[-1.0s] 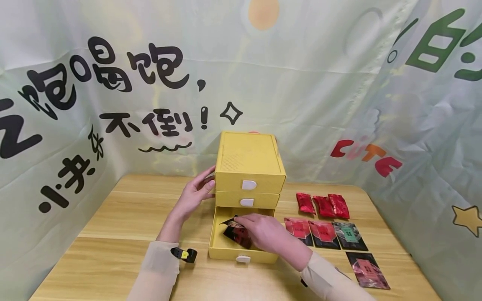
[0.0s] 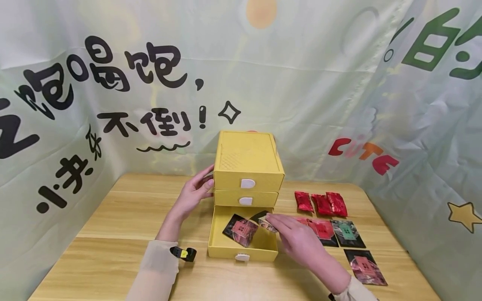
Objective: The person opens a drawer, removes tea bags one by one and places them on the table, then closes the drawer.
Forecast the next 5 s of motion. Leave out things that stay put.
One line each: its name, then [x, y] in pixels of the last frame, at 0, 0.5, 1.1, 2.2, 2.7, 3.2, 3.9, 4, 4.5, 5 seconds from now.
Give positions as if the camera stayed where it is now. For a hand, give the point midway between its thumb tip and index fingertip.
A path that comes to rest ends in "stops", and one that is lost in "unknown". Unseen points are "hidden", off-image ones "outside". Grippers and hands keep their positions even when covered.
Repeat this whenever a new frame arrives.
black tea bag with cream label: [266, 222] [292, 227] [314, 241] [331, 259] [333, 264] [333, 264] [334, 258] stops
right hand: [278, 226] [304, 233] [325, 246] [341, 268] [337, 276] [334, 276] [319, 248] [312, 243] [284, 233] [261, 228]

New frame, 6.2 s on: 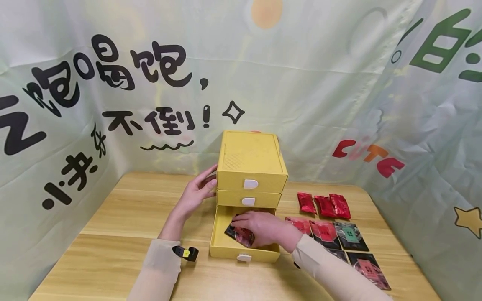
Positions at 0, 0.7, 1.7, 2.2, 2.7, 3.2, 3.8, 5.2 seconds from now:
black tea bag with pink-red label: [242, 232] [241, 231] [244, 224] [252, 222] [266, 221] [283, 223] [303, 237] [305, 257]
right hand: [243, 237] [240, 239] [244, 228] [253, 225] [272, 221] [295, 228] [315, 246] [320, 273]

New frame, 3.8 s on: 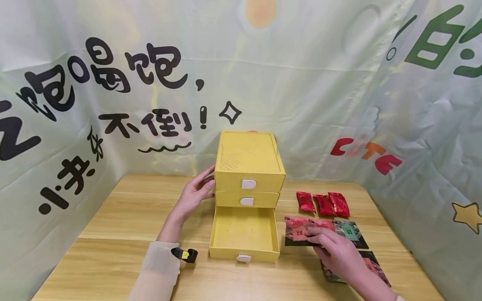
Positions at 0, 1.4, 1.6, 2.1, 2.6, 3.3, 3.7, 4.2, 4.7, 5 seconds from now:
black tea bag with pink-red label: [301, 236] [304, 257] stops
right hand: [314, 245] [319, 272] [319, 274] [317, 276] [317, 279] [296, 260] [269, 261] [245, 263] [245, 258] [247, 252]

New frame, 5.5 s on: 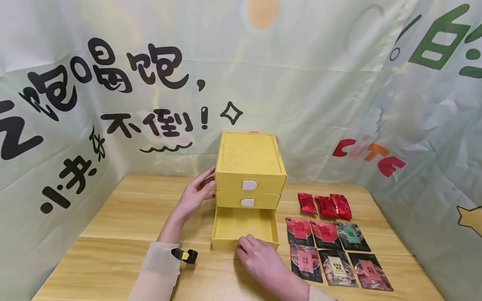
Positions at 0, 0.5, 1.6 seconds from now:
yellow drawer with white handle: [246, 228] [246, 221] [245, 213]
right hand: [248, 249] [251, 239] [250, 221]

